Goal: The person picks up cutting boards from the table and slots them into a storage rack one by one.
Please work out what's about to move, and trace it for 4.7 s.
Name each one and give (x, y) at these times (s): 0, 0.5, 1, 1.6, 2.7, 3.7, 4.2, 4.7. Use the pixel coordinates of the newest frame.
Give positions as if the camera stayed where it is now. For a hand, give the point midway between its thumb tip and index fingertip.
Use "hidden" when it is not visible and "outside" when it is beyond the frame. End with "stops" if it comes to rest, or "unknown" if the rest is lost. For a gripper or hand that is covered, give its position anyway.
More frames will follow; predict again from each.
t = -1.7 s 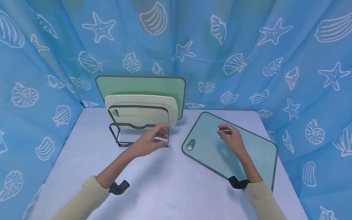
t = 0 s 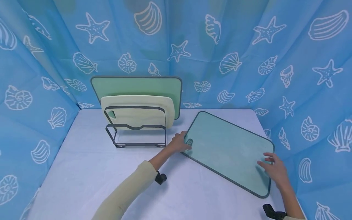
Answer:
pale teal cutting board with dark rim: (228, 152) (228, 152) (228, 152) (228, 151) (228, 151) (229, 151) (236, 150) (242, 143)
left hand: (191, 138) (193, 134) (194, 133) (194, 133) (191, 134) (190, 135) (192, 133) (192, 125)
right hand: (260, 156) (268, 162) (267, 163) (265, 162) (268, 159) unknown

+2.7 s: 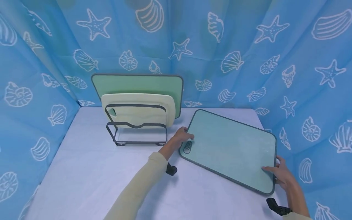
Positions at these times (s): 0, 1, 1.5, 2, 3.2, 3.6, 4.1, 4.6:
pale teal cutting board with dark rim: (228, 150) (230, 151) (237, 150) (243, 143) (235, 111) (226, 103) (206, 95) (184, 90)
left hand: (192, 133) (190, 134) (192, 132) (193, 124) (164, 99) (151, 96) (135, 94) (120, 92)

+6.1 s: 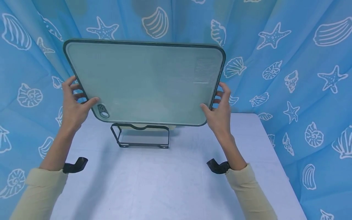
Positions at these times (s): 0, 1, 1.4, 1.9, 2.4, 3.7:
pale teal cutting board with dark rim: (147, 84) (141, 89) (139, 93) (139, 98) (138, 103) hidden
left hand: (96, 86) (95, 90) (95, 95) (96, 99) (97, 104) unknown
right hand: (211, 94) (201, 96) (198, 99) (196, 102) (194, 107) unknown

